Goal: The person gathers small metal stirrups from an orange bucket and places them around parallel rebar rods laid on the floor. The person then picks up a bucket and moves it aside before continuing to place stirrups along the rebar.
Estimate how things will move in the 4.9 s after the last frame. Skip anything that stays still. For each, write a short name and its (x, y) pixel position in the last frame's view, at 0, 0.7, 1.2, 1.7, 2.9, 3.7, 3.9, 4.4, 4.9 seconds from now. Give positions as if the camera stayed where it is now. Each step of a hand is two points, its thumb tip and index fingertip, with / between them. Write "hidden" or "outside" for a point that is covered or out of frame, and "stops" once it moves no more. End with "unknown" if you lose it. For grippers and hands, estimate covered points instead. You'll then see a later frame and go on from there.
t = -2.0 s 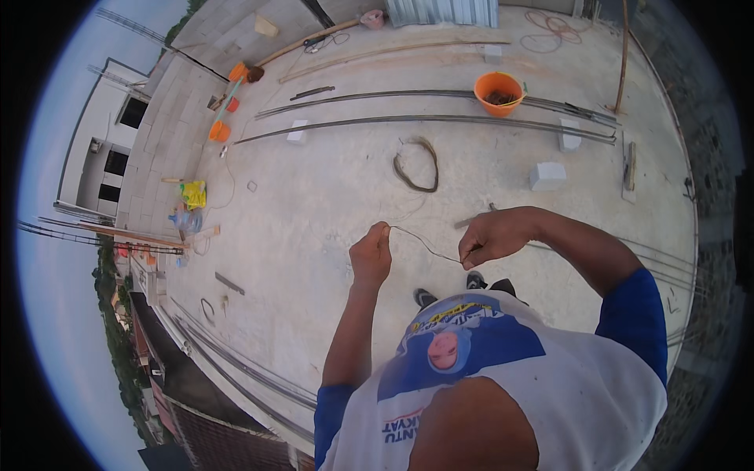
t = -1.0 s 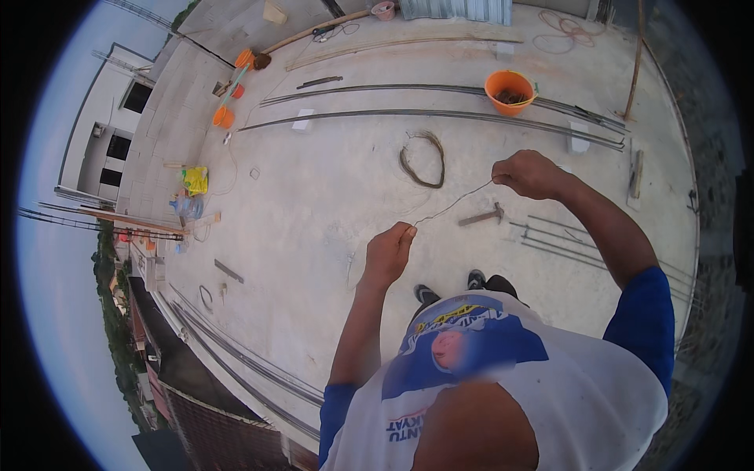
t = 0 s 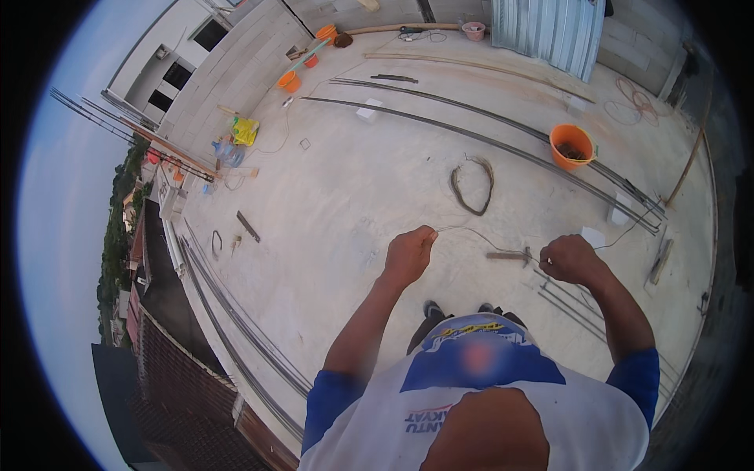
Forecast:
thin metal wire: (490, 241) (490, 234) (473, 254) (490, 248) (523, 212) (565, 241) (507, 261) (563, 254) (561, 287)
left hand: (429, 240)/(430, 241) (438, 252)/(440, 251) (418, 251)/(419, 250) (415, 257)/(415, 258) (443, 246)/(440, 238) (495, 234)/(488, 237) (499, 206)/(495, 208) (495, 227)/(495, 226) (505, 226)/(506, 226)
right hand: (545, 263)/(548, 261) (558, 216)/(562, 220) (536, 270)/(543, 266) (569, 248)/(570, 242) (549, 223)/(550, 218) (587, 257)/(586, 258) (543, 275)/(542, 271) (580, 256)/(578, 262) (575, 321)/(580, 323)

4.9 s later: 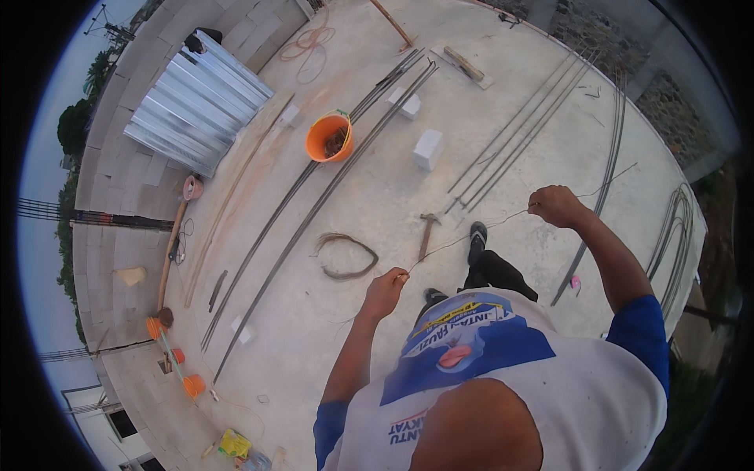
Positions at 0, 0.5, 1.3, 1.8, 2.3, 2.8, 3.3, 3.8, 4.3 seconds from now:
thin metal wire: (489, 227) (491, 153) (454, 83) (394, 37) (380, 14) outside outside (339, 18) (333, 8)
left hand: (406, 278)/(405, 273) (428, 210)/(427, 212) (405, 136)/(408, 138) (361, 80)/(366, 81) (337, 47)/(334, 50) (334, 39)/(331, 40) (340, 29)/(336, 31) (313, 54)/(313, 57) (302, 47)/(307, 50)
right hand: (528, 218)/(530, 209) (515, 139)/(514, 142) (482, 53)/(483, 52) (417, 9)/(415, 8) outside outside outside outside outside

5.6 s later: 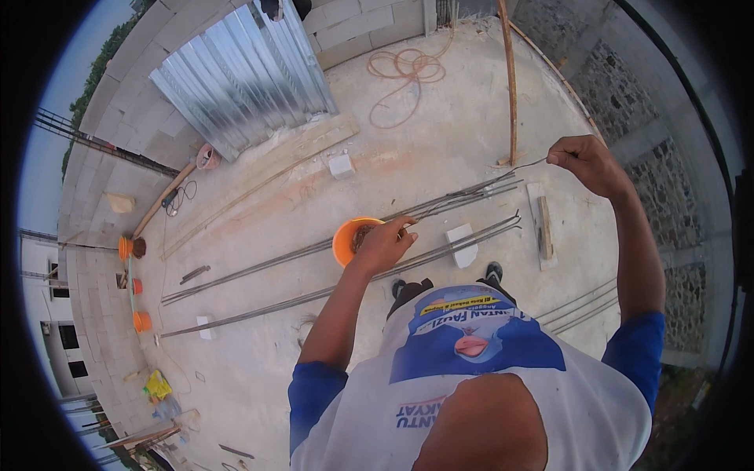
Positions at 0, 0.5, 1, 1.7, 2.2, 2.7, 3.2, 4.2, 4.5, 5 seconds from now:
thin metal wire: (485, 184) (480, 223) (498, 220) (500, 231) (510, 247) (541, 246) (485, 184) hidden hidden hidden
white concrete block: hidden hidden hidden hidden hidden hidden hidden (444, 294) (458, 292) (497, 305)
left hand: (412, 236)/(408, 227) (422, 217)/(419, 217) (420, 232)/(421, 230) (412, 237)/(411, 234) (435, 230)/(432, 227) (455, 253)/(454, 252) (417, 252)/(408, 240) (410, 272)/(407, 270) (408, 269)/(405, 267) (500, 318)/(491, 331)
right hand: (551, 158)/(551, 160) (543, 235)/(542, 234) (535, 207)/(531, 216) (529, 236)/(526, 238) (519, 256)/(522, 254) (540, 259)/(540, 262) (543, 220)/(544, 224) (435, 214)/(441, 215) (440, 214)/(446, 215) (448, 215)/(454, 215)

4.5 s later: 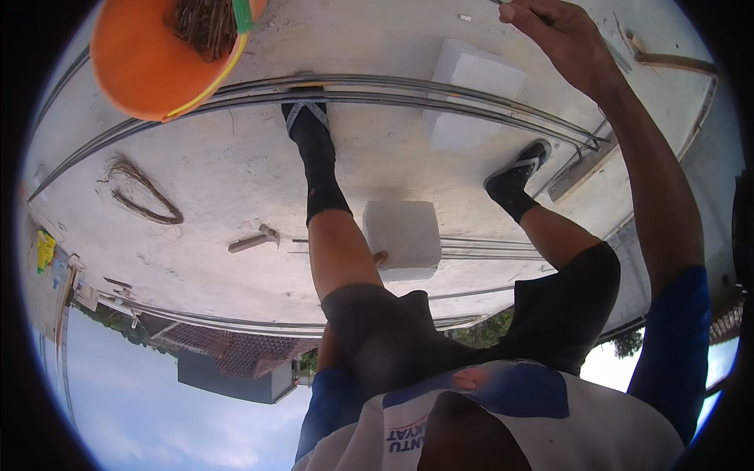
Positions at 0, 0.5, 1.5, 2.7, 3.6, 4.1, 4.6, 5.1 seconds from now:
white concrete block: (402, 238) (449, 228) (460, 219) (460, 219) hidden hidden hidden hidden
orange bucket with yellow handle: (171, 49) (171, 49) outside outside stops
bunch of rusty metal stirrups: hidden hidden hidden (294, 0) (555, 382) (562, 353) (598, 314) (616, 292)
small bunch of dark metal stirrups: hidden hidden hidden hidden (558, 363) (576, 344) (673, 343) (613, 285)
left hand: (299, 85)/(295, 71) (440, 242)/(413, 235) outside outside (534, 421)/(571, 390) (577, 366)/(590, 345) (646, 324)/(661, 303) (648, 292)/(663, 267)
right hand: (508, 11)/(522, 30) (516, 25)/(525, 38) (619, 34)/(612, 31) (590, 65)/(586, 67) (670, 195)/(682, 162) (618, 342)/(636, 345) (641, 336)/(648, 330) (569, 297)/(581, 281)

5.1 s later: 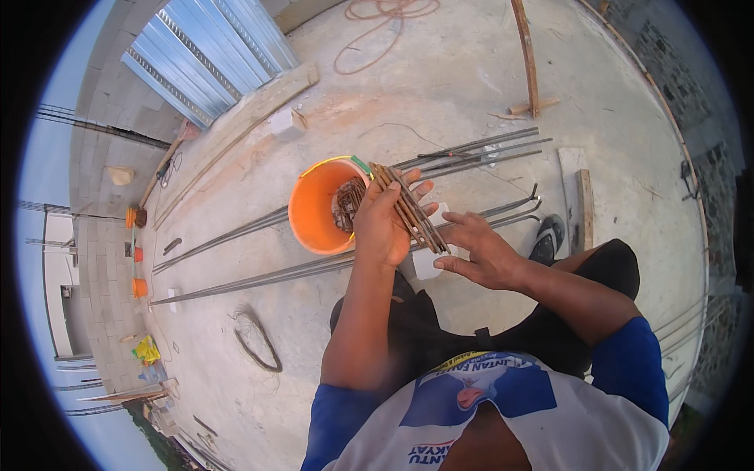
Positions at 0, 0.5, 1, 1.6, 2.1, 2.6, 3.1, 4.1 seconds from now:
bunch of rusty metal stirrups: (398, 206) (376, 218) (399, 201) (359, 212) (316, 209) (314, 211) (271, 254) (313, 218)
small bunch of dark metal stirrups: (421, 212) (426, 213) (473, 185) (458, 195) (463, 216) (457, 220) (454, 224) (449, 231)
left hand: (394, 183)/(398, 171) (371, 197)/(381, 188) (415, 216)/(418, 212) (336, 188)/(358, 202) (309, 205)/(315, 206) (301, 212)/(303, 213) (263, 273)/(266, 270) (312, 215)/(299, 216)
right hand: (445, 261)/(435, 241) (455, 239)/(447, 235) (501, 173)/(496, 187) (478, 179)/(478, 199) (474, 211)/(482, 228) (470, 218)/(480, 234) (468, 225)/(479, 238) (464, 234)/(477, 246)

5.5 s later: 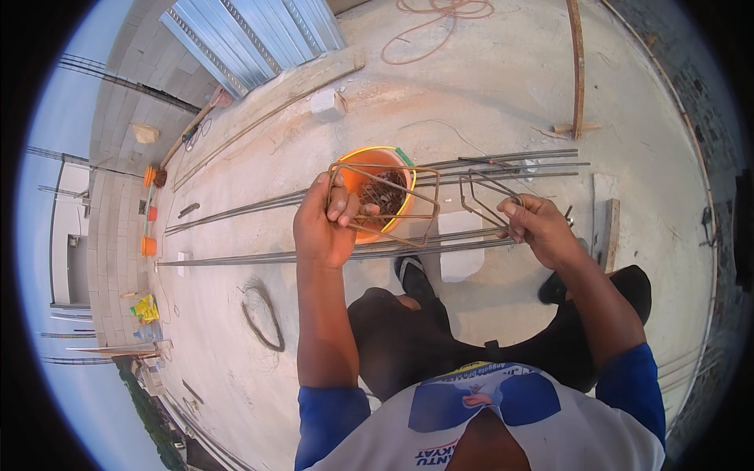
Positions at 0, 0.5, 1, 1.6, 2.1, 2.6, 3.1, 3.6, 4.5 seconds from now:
bunch of rusty metal stirrups: (384, 203) (428, 203) (420, 209) (420, 209) (407, 218) (417, 217) (428, 209) stops
small bunch of dark metal stirrups: (490, 199) (512, 197) (518, 177) (526, 185) (521, 214) (538, 210) (524, 207) (530, 199) (517, 218)
left hand: (322, 175)/(339, 180) (401, 186)/(418, 190) (410, 197)/(420, 192) (419, 201)/(431, 201) (434, 222)/(439, 220) (461, 227)/(461, 227) (440, 200)/(447, 204) (417, 194)/(429, 197) (434, 198)/(443, 203)
right hand: (508, 206)/(507, 221) (512, 208)/(509, 217) (518, 216)/(516, 205) (532, 206)/(521, 199) (533, 208)/(534, 209) (540, 206)/(531, 208) (540, 211)/(531, 207) (558, 200)/(546, 198) (548, 211)/(535, 211)

